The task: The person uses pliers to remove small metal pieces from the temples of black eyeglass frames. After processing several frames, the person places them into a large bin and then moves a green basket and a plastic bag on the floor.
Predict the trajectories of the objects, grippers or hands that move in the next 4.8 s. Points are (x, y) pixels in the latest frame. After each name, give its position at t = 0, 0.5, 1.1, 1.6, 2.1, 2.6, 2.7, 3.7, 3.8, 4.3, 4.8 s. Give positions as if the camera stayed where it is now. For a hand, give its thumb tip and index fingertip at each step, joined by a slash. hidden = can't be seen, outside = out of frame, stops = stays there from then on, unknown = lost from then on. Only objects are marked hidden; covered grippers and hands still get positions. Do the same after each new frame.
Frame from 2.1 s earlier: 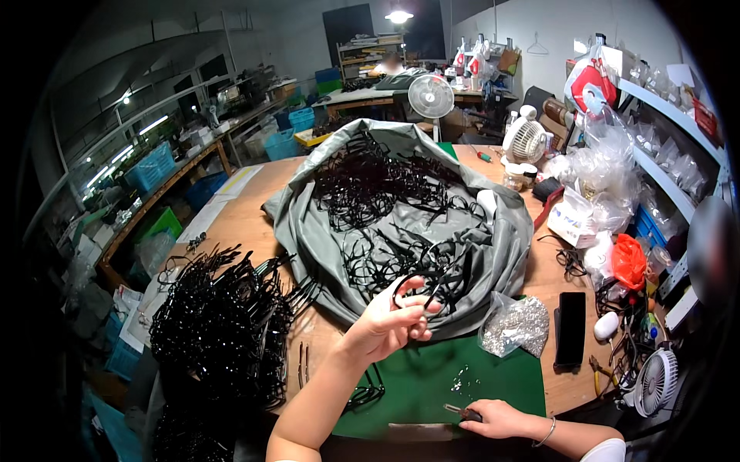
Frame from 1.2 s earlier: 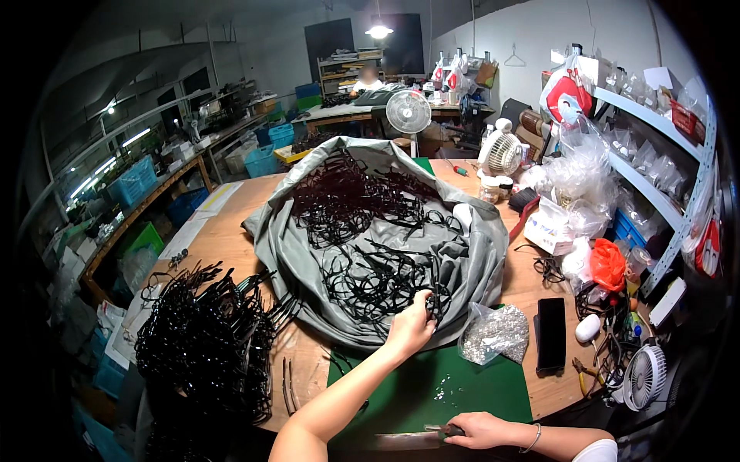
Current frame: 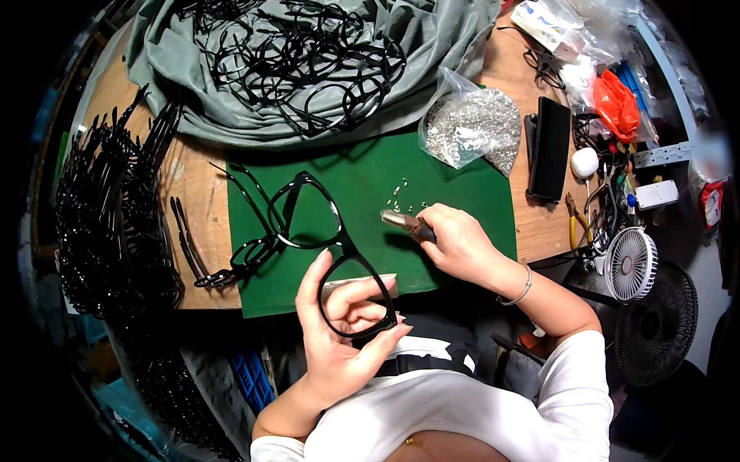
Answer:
flat-nose pliers with dark handles: (413, 225) (455, 268) (434, 271) (450, 319) (424, 318) (441, 263) (442, 255) (422, 235) (419, 235) (430, 265) (420, 304)
black eyeglass frame: (345, 241) (360, 223) (386, 233) (357, 238) (378, 234) (375, 246) (365, 277) (395, 320) (394, 320) (370, 355) (378, 354)
left hand: (405, 329)/(320, 250) (419, 304)/(344, 239) (427, 324)/(357, 239) (406, 339)/(337, 243) (405, 327)/(341, 238) (403, 342)/(356, 254) (390, 357)/(345, 280) (403, 316)/(385, 271) (405, 318)/(388, 271) (381, 356)/(378, 301) (384, 358)/(390, 312)
right hand: (424, 238)/(425, 226) (428, 292)/(432, 275) (420, 313)/(415, 306) (445, 349)/(443, 344) (423, 338)/(447, 325) (438, 281)/(445, 263) (440, 269)/(445, 253) (393, 263)/(398, 259) (394, 262)/(394, 264) (418, 300)/(421, 297) (422, 327)/(431, 315)

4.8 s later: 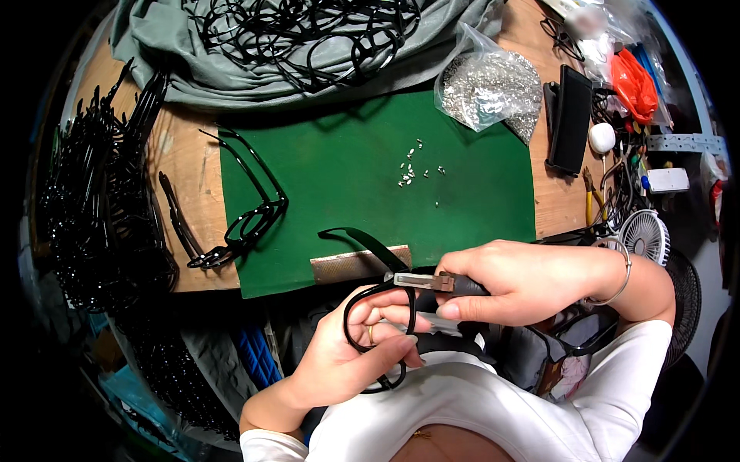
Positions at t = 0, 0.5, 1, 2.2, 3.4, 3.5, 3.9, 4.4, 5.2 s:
flat-nose pliers with dark handles: (443, 283) (443, 271) (452, 217) (431, 221) (431, 184) (456, 186) (501, 208) (483, 217) (455, 235)
black eyeglass frame: (398, 344) (395, 344) (305, 236) (248, 238) stops
black eyeglass frame: hidden hidden hidden (399, 197) (366, 195) (371, 190) (392, 174) (394, 172) (390, 190)
left hand: (402, 344)/(408, 291) (404, 340)/(406, 282) (324, 243)/(318, 208) (412, 349)/(344, 212) (429, 297)/(327, 208) (431, 282)/(337, 202) (455, 258)/(379, 196) (447, 294)/(359, 190) (441, 301)/(361, 203)
right hand: (446, 311)/(453, 295) (449, 313)/(460, 296) (444, 246)/(450, 234) (448, 229)/(442, 191) (453, 197)/(453, 183) (457, 207)/(460, 193) (461, 243)/(461, 235) (468, 266)/(463, 272) (434, 279)/(433, 276)

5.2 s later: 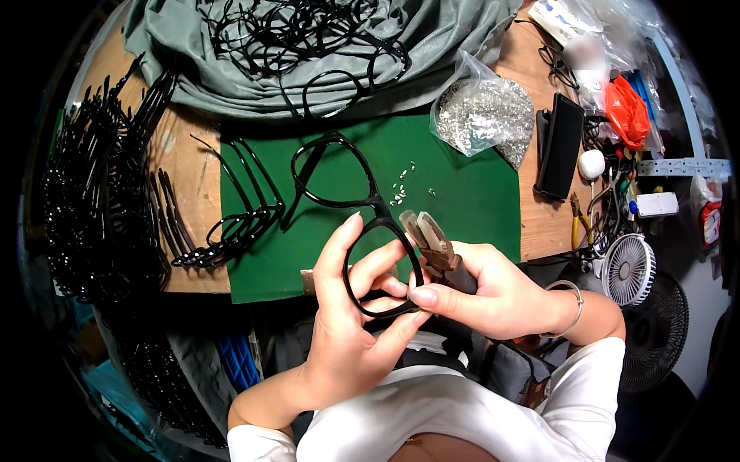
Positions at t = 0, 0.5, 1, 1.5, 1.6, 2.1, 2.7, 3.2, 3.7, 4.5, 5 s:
flat-nose pliers with dark handles: (439, 254) (439, 252) (442, 252) (428, 321) (425, 317) (423, 264) (416, 213) (459, 244) (435, 217) (432, 298) (444, 236)
black eyeglass frame: (380, 209) (382, 207) (378, 208) (382, 223) (382, 221) (377, 237) (380, 307) (409, 314) (411, 327) (395, 353) (403, 344)
left hand: (423, 316)/(353, 220) (422, 316)/(353, 214) (416, 322)/(343, 217) (399, 328)/(334, 223) (402, 325)/(338, 225) (400, 335)/(348, 241) (390, 323)/(392, 313) (416, 314)/(394, 264) (416, 327)/(403, 266) (393, 353)/(403, 301) (403, 343)/(405, 284)
right hand: (417, 294)/(417, 292) (423, 298)/(416, 295) (424, 296)/(416, 297) (426, 344)/(440, 331) (424, 339)/(444, 325) (433, 281)/(438, 231) (430, 233)/(434, 217) (421, 257)/(429, 253) (413, 254)/(416, 267) (428, 321)/(448, 303) (440, 266)/(444, 250)

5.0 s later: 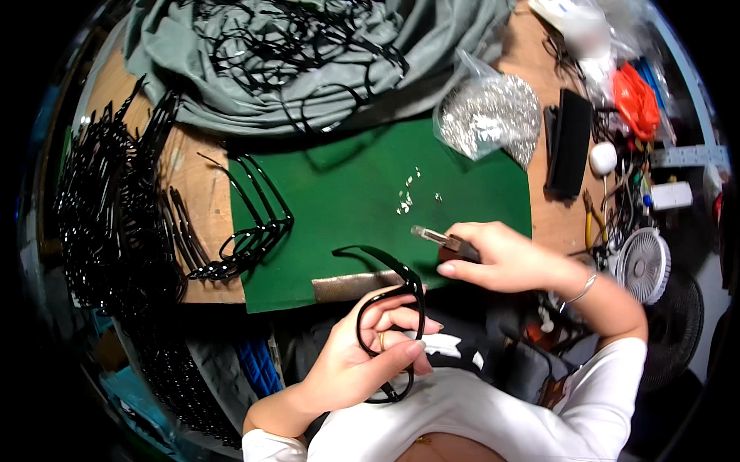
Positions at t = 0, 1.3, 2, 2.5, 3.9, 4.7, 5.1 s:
flat-nose pliers with dark handles: (451, 244) (466, 257) (420, 233) (496, 266) (454, 302) (425, 224) (402, 211)
black eyeglass frame: (407, 355) hidden (261, 257) stops
black eyeglass frame: (364, 96) (403, 118) (385, 240) (396, 204) (387, 212) (386, 316) (389, 327)
left hand: (408, 353)/(411, 295) (319, 111)/(337, 137) (430, 344)/(334, 241) (448, 293)/(384, 224) (425, 321)/(360, 218) (387, 373)/(371, 296) (395, 327)/(387, 288)
right hand: (448, 275)/(453, 257) (464, 272)/(466, 259) (437, 245)/(441, 234) (456, 283)/(462, 278) (451, 334)/(458, 318) (437, 243)/(435, 217) (422, 225)/(418, 208)

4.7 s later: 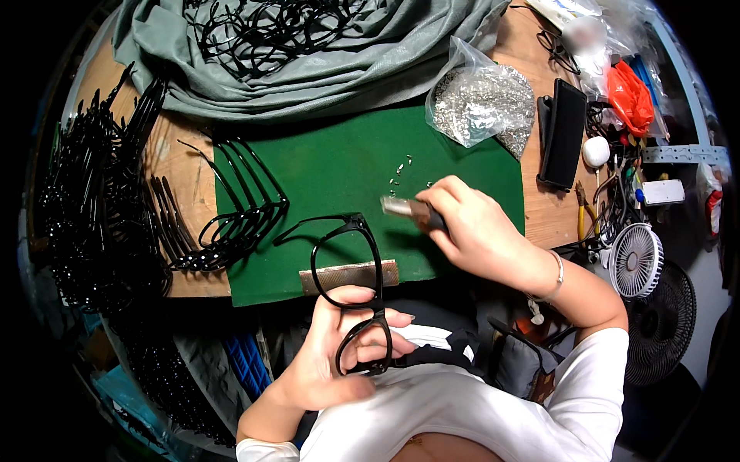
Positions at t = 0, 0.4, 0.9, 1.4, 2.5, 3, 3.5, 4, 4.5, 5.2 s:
flat-nose pliers with dark handles: (417, 210) (393, 197) (441, 234) (429, 215) (442, 233) (448, 252) (411, 245) (408, 242) (440, 306) (432, 293)
black eyeglass frame: (378, 306) (379, 316) (404, 312) (404, 349) (380, 365) (383, 365) (387, 365) (387, 362) (375, 369) (384, 372)
left hand: (380, 366)/(362, 285) (388, 317)/(378, 277) (415, 306)/(386, 255) (411, 334)/(398, 266) (386, 354)/(379, 282) (389, 358)/(390, 294) (395, 356)/(392, 295) (396, 352)/(393, 291) (379, 364)/(385, 306) (389, 362)/(395, 306)
right hand: (430, 230)/(428, 203) (414, 212)/(410, 194) (408, 260)/(413, 249) (405, 255)/(408, 269) (417, 283)/(421, 283) (429, 285)/(432, 285) (390, 279)/(400, 290) (392, 276)/(401, 285) (432, 329)/(440, 319) (427, 324)/(450, 321)

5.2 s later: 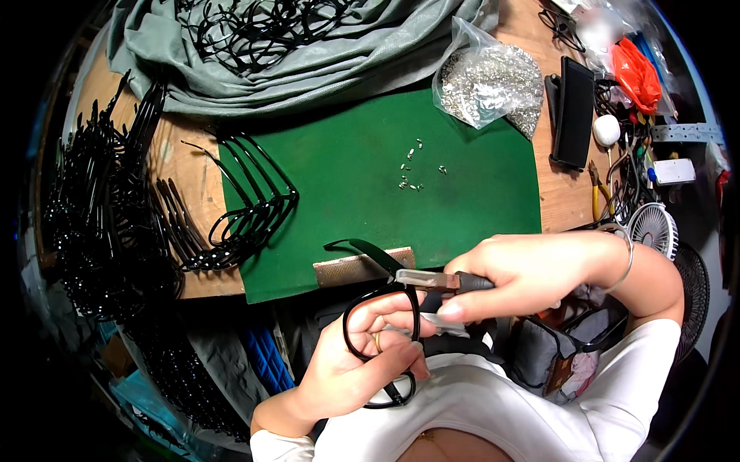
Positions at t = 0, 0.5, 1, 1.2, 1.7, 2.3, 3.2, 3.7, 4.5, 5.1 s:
flat-nose pliers with dark handles: (449, 281) (460, 206) (445, 189) (479, 191) (467, 171) (466, 181) (466, 193) (472, 222) (421, 179) (410, 192)
black eyeglass frame: (402, 364) (375, 289) (255, 234) hidden hidden hidden hidden hidden hidden hidden
nested stack of black eyeglass frames: (236, 240) (236, 240) (232, 235) (239, 232) (282, 230) (71, 146) hidden hidden hidden hidden
black eyeglass frame: hidden hidden hidden hidden hidden hidden hidden (318, 9) (308, 212) (300, 207)
left hand: (407, 353)/(411, 295) (387, 303)/(366, 242) (281, 218)/(241, 187) (270, 225)/(248, 212) (304, 246)/(293, 236) (81, 166)/(82, 143) (286, 100)/(290, 71) (330, 20)/(324, 18) (365, 295)/(257, 224) (376, 287)/(262, 221)
right hand: (444, 313)/(467, 309) (442, 235)/(444, 220) (436, 218)/(441, 210) (467, 212)/(467, 201) (458, 197)/(462, 191) (451, 206)/(453, 194) (457, 214)/(460, 199) (467, 238)/(468, 222) (438, 202)/(440, 188) (434, 194)/(432, 185)

